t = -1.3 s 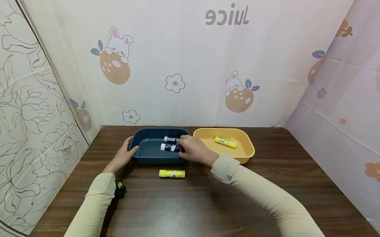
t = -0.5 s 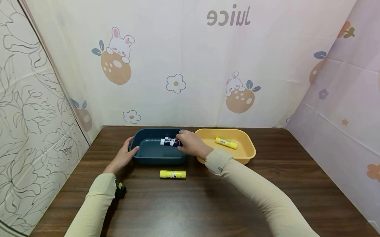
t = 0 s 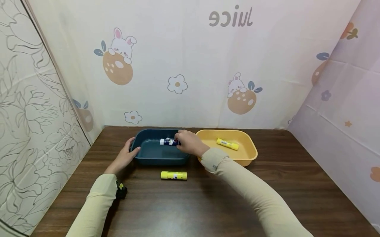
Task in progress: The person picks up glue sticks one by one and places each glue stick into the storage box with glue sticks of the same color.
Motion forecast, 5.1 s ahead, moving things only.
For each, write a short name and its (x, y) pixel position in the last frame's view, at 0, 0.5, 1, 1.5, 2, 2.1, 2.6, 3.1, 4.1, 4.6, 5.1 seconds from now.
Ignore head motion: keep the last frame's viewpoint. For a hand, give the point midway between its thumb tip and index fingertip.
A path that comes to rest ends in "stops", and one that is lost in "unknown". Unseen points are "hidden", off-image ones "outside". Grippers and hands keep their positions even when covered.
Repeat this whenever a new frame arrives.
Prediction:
right hand: (181, 144) (180, 145) (179, 148) (179, 149) (179, 149) (179, 149) (181, 147) (184, 145) (181, 158) (180, 165) (181, 173)

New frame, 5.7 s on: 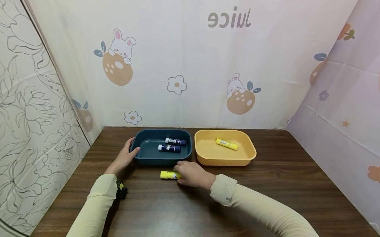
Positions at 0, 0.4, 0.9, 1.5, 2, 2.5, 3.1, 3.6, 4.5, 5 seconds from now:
yellow glue stick: (173, 175) (173, 175) (173, 175) (173, 175) (172, 174) (172, 170) (174, 165) (176, 160) (184, 155) (192, 152)
right hand: (181, 178) (182, 178) (182, 177) (182, 177) (181, 175) (181, 171) (183, 166) (186, 162) (195, 157) (203, 154)

